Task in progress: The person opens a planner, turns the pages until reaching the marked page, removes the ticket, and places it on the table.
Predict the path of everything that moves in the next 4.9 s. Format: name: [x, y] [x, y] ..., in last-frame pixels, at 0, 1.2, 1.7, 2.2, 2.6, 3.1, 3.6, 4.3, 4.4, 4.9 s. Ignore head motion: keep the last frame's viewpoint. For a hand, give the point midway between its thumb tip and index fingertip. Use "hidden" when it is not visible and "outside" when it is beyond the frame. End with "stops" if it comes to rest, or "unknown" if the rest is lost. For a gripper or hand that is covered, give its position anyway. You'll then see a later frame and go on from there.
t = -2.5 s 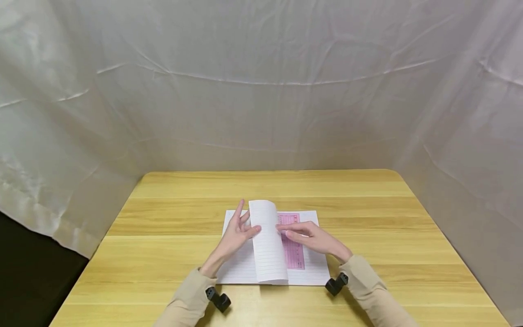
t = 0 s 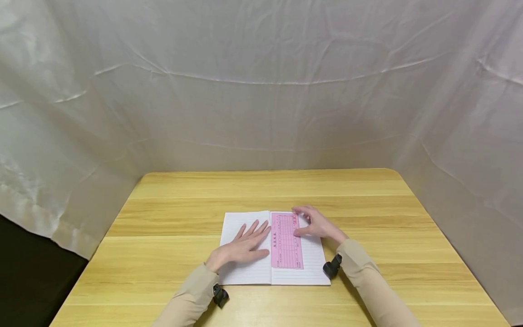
pink paper ticket: [286, 241] [286, 240] [288, 238] [295, 236] [307, 235] [332, 234] [341, 234] [341, 238] stops
right hand: [294, 222] [295, 227] [297, 223] [304, 224] [313, 223] [338, 224] [347, 224] stops

